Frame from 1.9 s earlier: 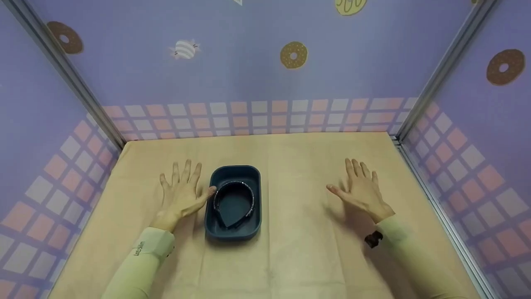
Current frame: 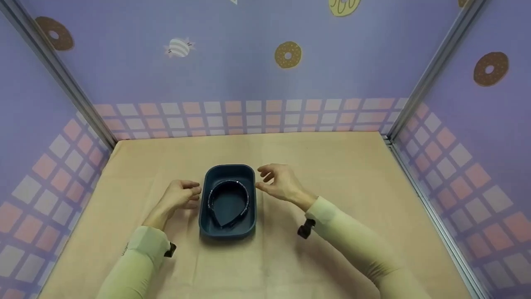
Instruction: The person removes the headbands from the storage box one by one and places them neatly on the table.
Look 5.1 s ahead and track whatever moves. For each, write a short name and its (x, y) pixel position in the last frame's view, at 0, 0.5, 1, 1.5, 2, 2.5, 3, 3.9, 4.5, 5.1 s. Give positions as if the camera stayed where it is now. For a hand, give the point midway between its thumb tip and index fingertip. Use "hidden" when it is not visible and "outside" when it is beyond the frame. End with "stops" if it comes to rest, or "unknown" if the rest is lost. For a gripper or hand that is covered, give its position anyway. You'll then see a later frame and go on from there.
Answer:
black toothed headband: (228, 201) (228, 201) (228, 201) (228, 201) (228, 201) (227, 200) (228, 198) (242, 189) (257, 187) (271, 183)

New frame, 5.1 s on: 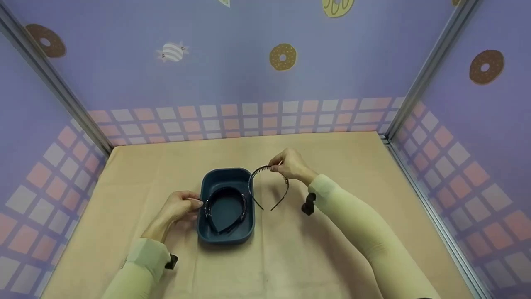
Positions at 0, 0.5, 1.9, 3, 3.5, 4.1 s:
black toothed headband: (269, 186) (276, 185) (280, 188) stops
right hand: (266, 165) (274, 164) (278, 169) (279, 170) (275, 164) (260, 163)

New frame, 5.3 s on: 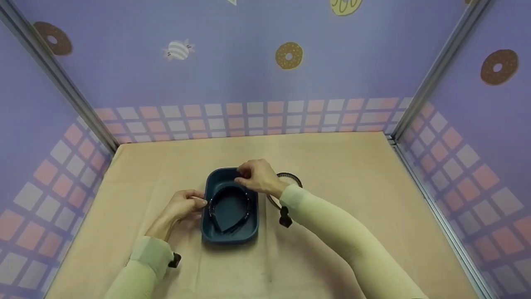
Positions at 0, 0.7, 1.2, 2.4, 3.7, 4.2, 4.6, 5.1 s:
dark toothed headband: (230, 208) (230, 208) (230, 207) (229, 206) (246, 198) (257, 194) (269, 191) (280, 188)
right hand: (235, 172) (228, 183) (231, 184) (229, 183) (242, 175) (251, 171) (262, 169) (274, 166)

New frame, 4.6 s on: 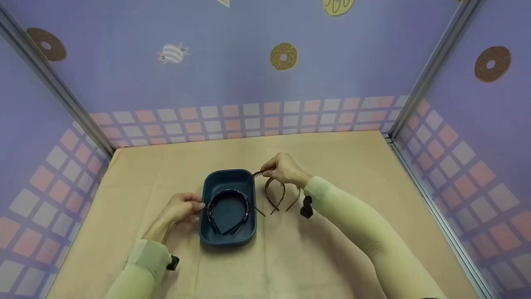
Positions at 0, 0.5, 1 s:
dark toothed headband: (266, 192) (277, 189) (285, 187)
right hand: (259, 170) (271, 167) (279, 164)

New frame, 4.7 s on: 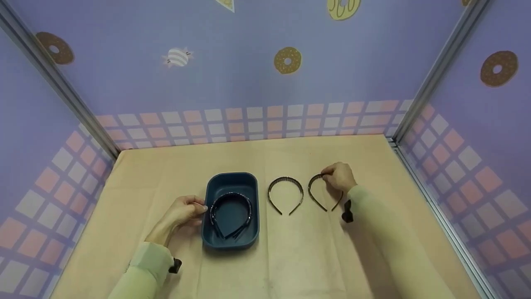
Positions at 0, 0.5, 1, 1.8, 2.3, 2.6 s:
right hand: (319, 172) (319, 172) (314, 167) (293, 166) (278, 171) (269, 174)

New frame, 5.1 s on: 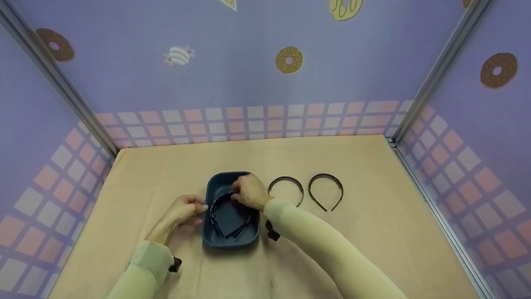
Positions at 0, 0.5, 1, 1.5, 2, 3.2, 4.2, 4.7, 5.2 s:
dark headband with sparkly accents: (231, 212) (231, 212) (231, 211) (233, 209) (243, 204) (283, 198) (312, 198) (327, 200) (341, 197)
right hand: (229, 190) (230, 189) (229, 187) (231, 185) (240, 180) (277, 175) (307, 176) (321, 177) (337, 174)

